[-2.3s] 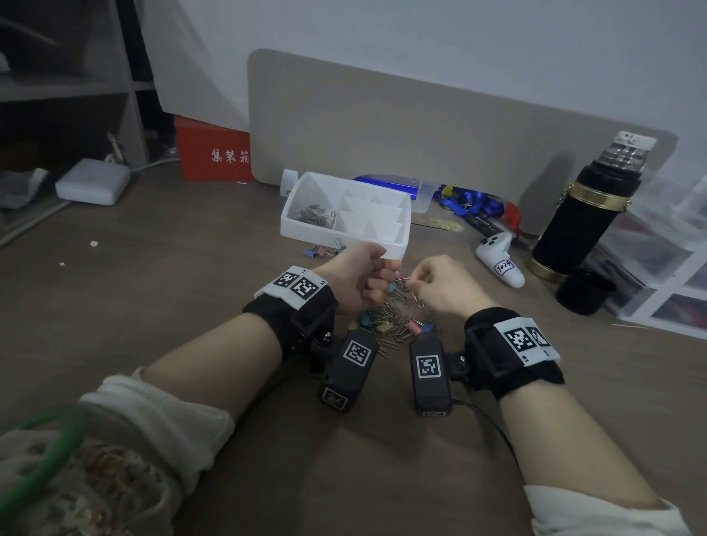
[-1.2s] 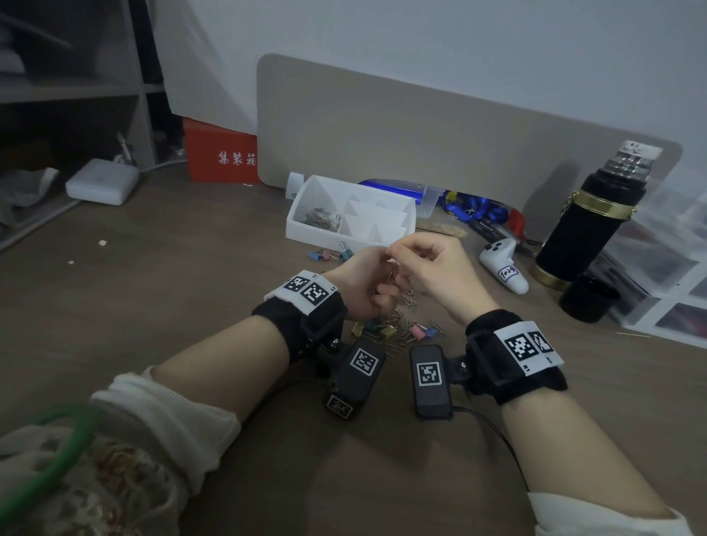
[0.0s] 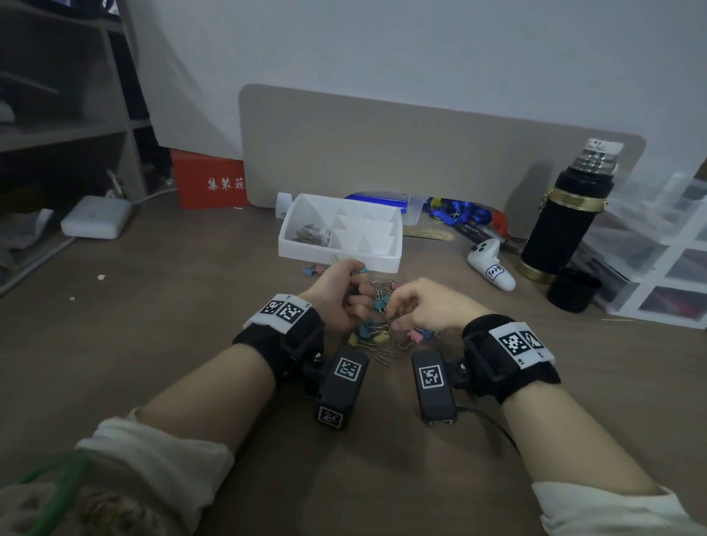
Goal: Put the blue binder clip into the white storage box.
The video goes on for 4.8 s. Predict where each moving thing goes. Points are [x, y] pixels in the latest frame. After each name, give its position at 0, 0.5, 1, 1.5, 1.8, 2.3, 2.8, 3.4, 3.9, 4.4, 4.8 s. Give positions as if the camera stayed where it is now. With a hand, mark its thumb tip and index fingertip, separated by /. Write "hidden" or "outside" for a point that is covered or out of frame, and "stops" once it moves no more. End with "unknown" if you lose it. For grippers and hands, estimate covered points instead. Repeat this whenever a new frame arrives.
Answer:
bunch of silver paper clips: [353, 287] [357, 288] [360, 281] [361, 284] [374, 288] [366, 286] [363, 283] [366, 288] stops
teal binder clip: [380, 303] [380, 303] [389, 298] [391, 291] [385, 282] [386, 306] stops
left hand: [367, 272]/[351, 279] [370, 273]/[357, 281] [368, 272]/[369, 279] [369, 274]/[376, 287] [380, 275]/[398, 295] [380, 279]/[380, 283] [372, 275]/[374, 280] [380, 282]/[373, 284] stops
right hand: [391, 325]/[388, 319] [391, 306]/[394, 308] [394, 279]/[395, 279] [400, 267]/[400, 271] [388, 269]/[388, 269] [373, 279]/[367, 272] [419, 294]/[419, 293] [454, 341]/[434, 323] [433, 320]/[430, 316] [390, 302]/[412, 326] [387, 358]/[391, 322]

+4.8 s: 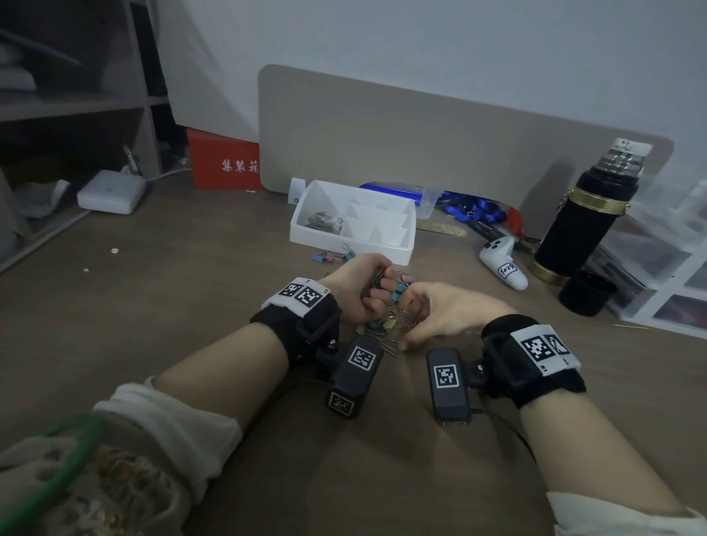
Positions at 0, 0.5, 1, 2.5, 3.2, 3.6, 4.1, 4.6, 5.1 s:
right hand: [394, 348]/[400, 313] [397, 326]/[401, 315] [403, 318]/[403, 320] [390, 258]/[384, 266] [396, 320]/[390, 321] [405, 320]/[407, 327] [409, 318]/[410, 329] [407, 326]/[405, 330] [413, 322]/[414, 328]

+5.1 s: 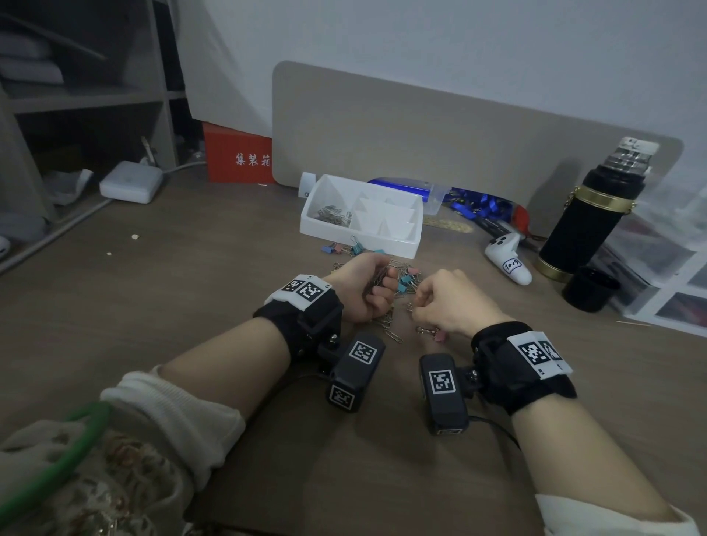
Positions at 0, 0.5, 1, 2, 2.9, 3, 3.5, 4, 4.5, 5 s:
left hand: [391, 264]/[390, 273] [400, 266]/[400, 281] [397, 266]/[387, 268] [379, 252]/[367, 259] stops
right hand: [417, 312]/[418, 317] [428, 264]/[427, 269] [421, 263]/[418, 268] [381, 312]/[382, 310] [420, 298]/[412, 304] [437, 287]/[426, 293] [417, 304]/[418, 307] [430, 312]/[426, 314] [414, 294]/[403, 297] [413, 305]/[391, 303]

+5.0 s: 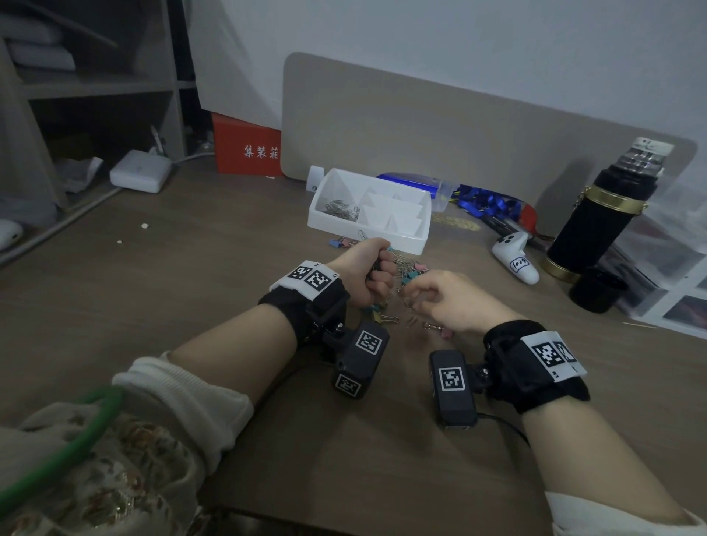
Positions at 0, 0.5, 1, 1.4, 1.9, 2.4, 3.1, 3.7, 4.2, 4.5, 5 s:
bunch of silver paper clips: [377, 264] [377, 263] [377, 263] [378, 264] [377, 264] [378, 263] [378, 264] [392, 272] [383, 270] hidden hidden
left hand: [391, 250]/[380, 256] [390, 250]/[380, 255] [390, 249]/[380, 255] [391, 250]/[380, 256] [391, 249]/[381, 255] [390, 249]/[381, 255] [391, 249]/[383, 255] [410, 268]/[408, 268] [401, 259]/[399, 259] [381, 242]/[372, 248] [375, 247]/[373, 250]
right hand: [420, 301]/[399, 298] [450, 304]/[409, 303] [429, 306]/[425, 311] [412, 298]/[423, 305] [401, 316]/[411, 308] [410, 314]/[415, 310] [413, 298]/[420, 308] [401, 263]/[402, 267] [402, 251]/[398, 248] [390, 299]/[386, 301] [389, 302]/[390, 305]

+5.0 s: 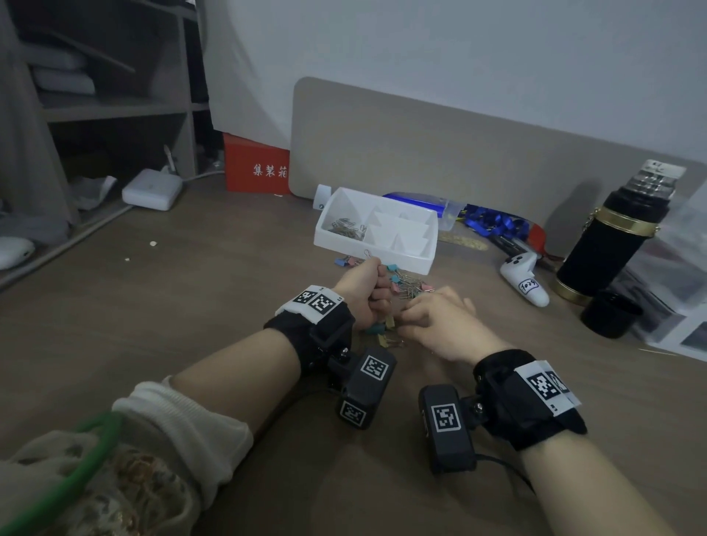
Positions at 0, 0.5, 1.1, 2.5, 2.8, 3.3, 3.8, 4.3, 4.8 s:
bunch of silver paper clips: hidden hidden [374, 278] [349, 270] [352, 271] [330, 252] [344, 254] [372, 275] [386, 275]
left hand: [381, 268]/[378, 271] [361, 255]/[363, 259] [377, 266]/[384, 271] [361, 259]/[357, 261] [364, 260]/[360, 262] [339, 241]/[336, 242] [352, 244]/[349, 247] [385, 266]/[382, 272] [402, 265]/[400, 273]
right hand: [395, 325]/[396, 328] [401, 324]/[398, 329] [378, 257]/[377, 261] [396, 303]/[404, 306] [391, 299]/[393, 300] [384, 320]/[391, 319] [388, 317]/[396, 319] [403, 273]/[403, 288] [393, 253]/[390, 257]

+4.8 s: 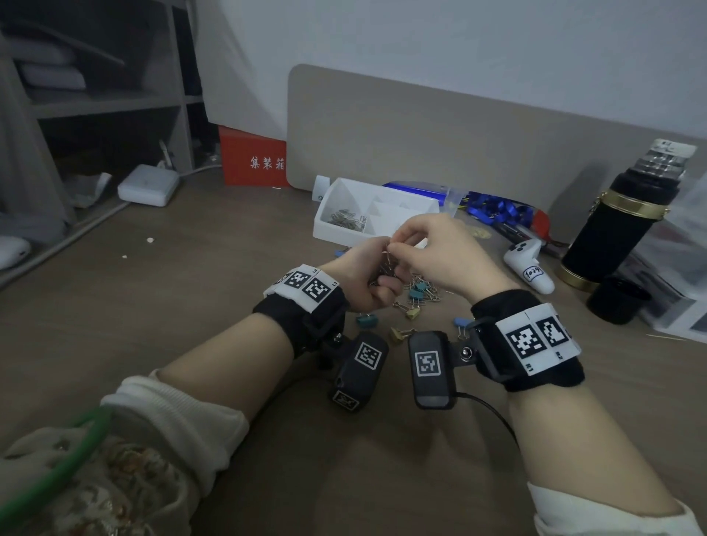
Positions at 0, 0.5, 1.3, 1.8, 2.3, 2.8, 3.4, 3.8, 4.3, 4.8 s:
bunch of silver paper clips: [387, 265] [385, 264] [377, 253] [378, 259] [375, 259] [374, 263] [381, 264] [380, 258] [375, 257] [371, 251]
left hand: [403, 254]/[400, 263] [400, 255]/[393, 258] [387, 238]/[385, 246] [390, 241]/[387, 249] [387, 244]/[386, 250] [386, 251]/[390, 257] [386, 245]/[398, 259] [393, 247]/[394, 254] [388, 247]/[391, 250] [382, 237]/[388, 247]
right hand: [393, 242]/[389, 247] [427, 280]/[424, 270] [408, 289]/[397, 260] [417, 280]/[410, 279] [419, 278]/[414, 282] [413, 234]/[410, 238] [387, 230]/[387, 227] [382, 237]/[379, 231] [382, 239]/[372, 237] [435, 252]/[418, 240]

